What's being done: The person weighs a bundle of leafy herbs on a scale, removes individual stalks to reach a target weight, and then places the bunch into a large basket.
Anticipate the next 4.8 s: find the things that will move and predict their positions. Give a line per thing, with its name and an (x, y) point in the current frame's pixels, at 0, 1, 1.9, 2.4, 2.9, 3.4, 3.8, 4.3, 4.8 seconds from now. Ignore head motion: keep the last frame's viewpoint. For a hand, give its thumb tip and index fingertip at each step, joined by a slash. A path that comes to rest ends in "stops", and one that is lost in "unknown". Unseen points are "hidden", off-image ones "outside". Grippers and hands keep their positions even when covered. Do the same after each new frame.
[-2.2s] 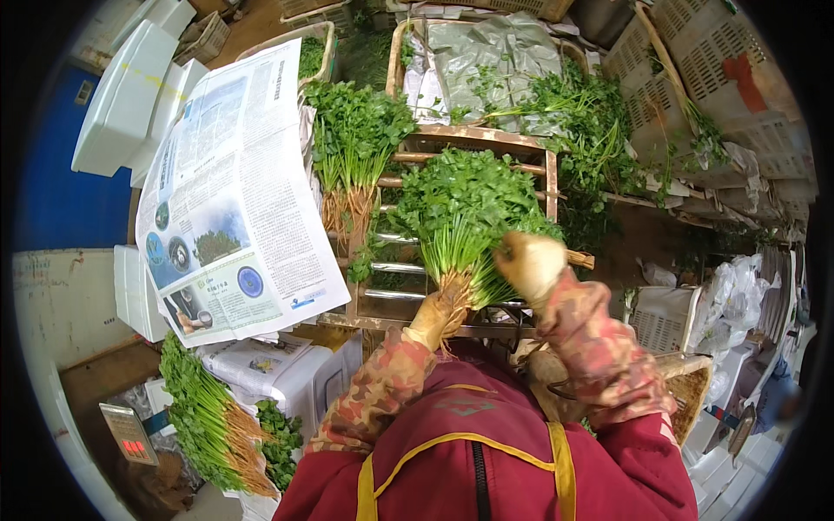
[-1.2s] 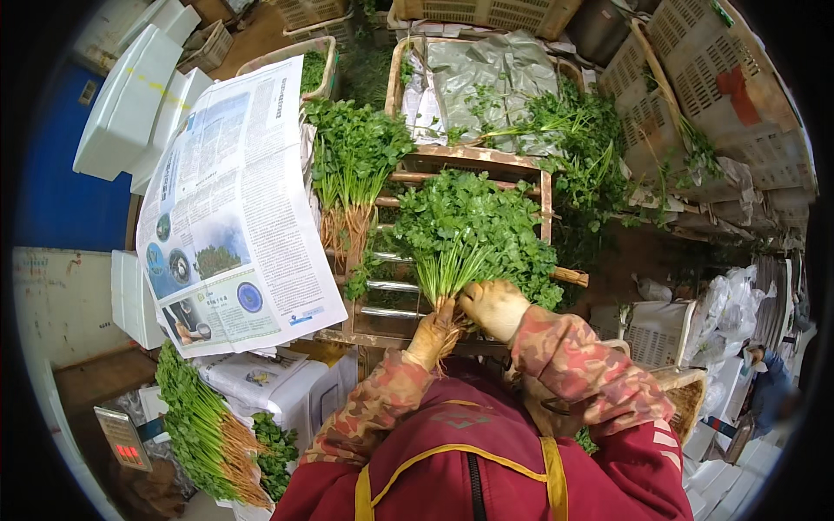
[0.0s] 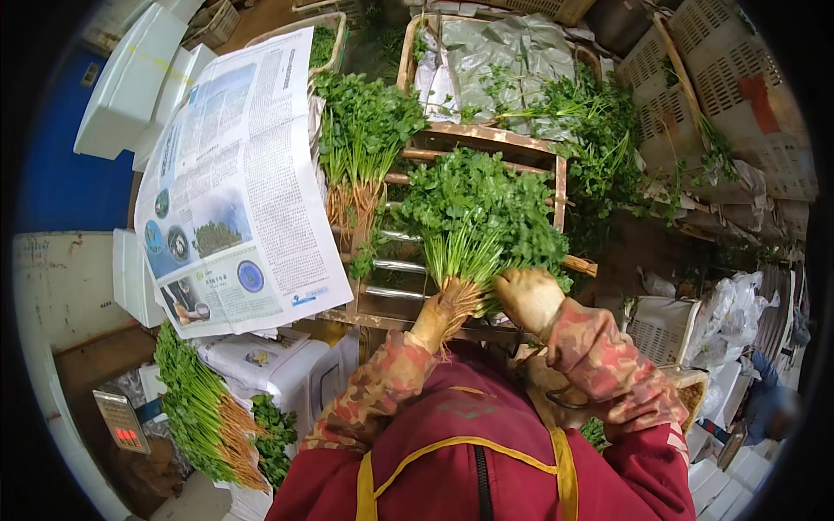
left hand: (462, 285)/(470, 289) (460, 293)/(465, 291) (471, 302)/(471, 290) (464, 295)/(470, 289) stops
right hand: (510, 291)/(506, 281) (612, 161)/(608, 162) (522, 274)/(515, 266) (513, 288)/(508, 282) (509, 288)/(503, 281) (494, 268)/(484, 255) (499, 285)/(493, 274) (474, 268)/(464, 257) (480, 278)/(475, 270)

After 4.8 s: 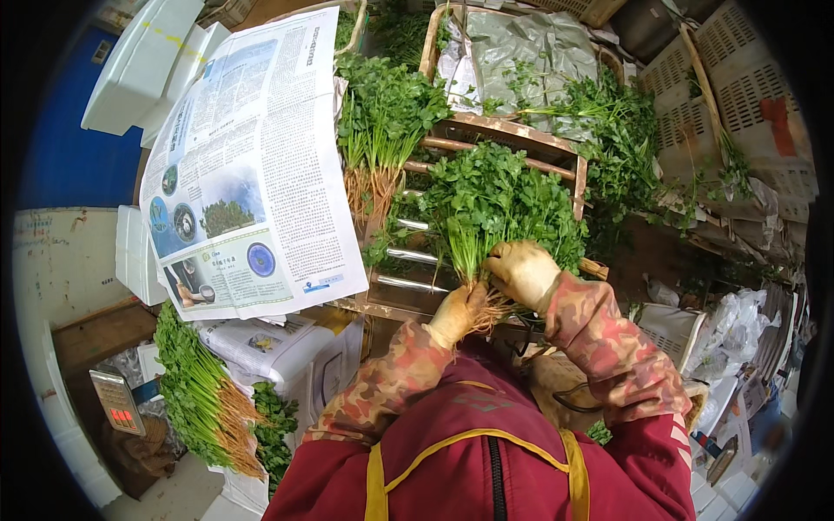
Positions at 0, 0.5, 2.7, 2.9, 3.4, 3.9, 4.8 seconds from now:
large bunch of cilantro with roots: (491, 224) (494, 220) (518, 244) (499, 259) (491, 239) (632, 230) (540, 329)
left hand: (485, 289)/(483, 296) (489, 290)/(479, 287) (472, 295)/(456, 281) (491, 267)/(482, 247) (486, 250)/(499, 230) (468, 326)/(443, 263) (461, 446)/(473, 406)
right hand: (499, 273)/(494, 264) (492, 250)/(494, 252) (485, 309)/(498, 216) (473, 280)/(469, 201) (471, 267)/(481, 226) (717, 171)/(713, 160) (699, 230)/(725, 166)

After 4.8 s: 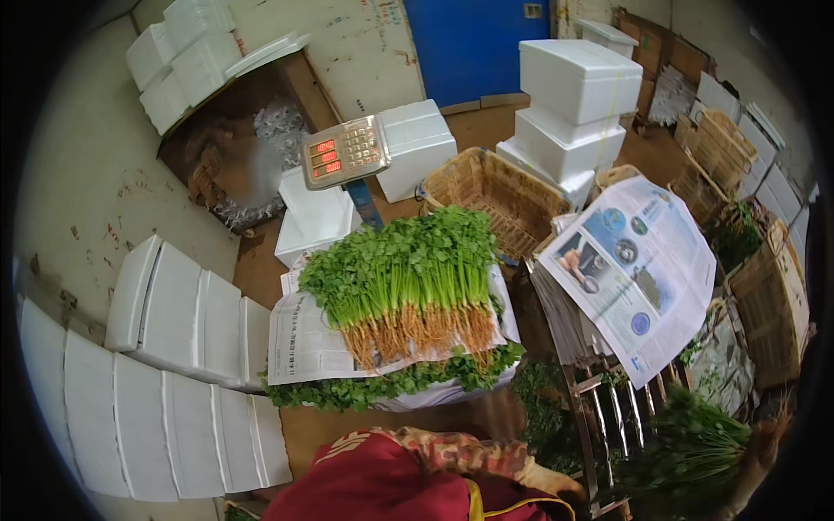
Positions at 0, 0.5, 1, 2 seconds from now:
large bunch of cilantro with roots: (697, 453) (321, 249) (316, 294) (311, 287)
left hand: (562, 510)/(580, 496) (375, 325)/(389, 306) (292, 314)/(306, 300) (294, 269)/(279, 260)
right hand: (763, 426)/(775, 413) (390, 244)/(386, 222) (340, 335)/(353, 324) (307, 316)/(311, 287)

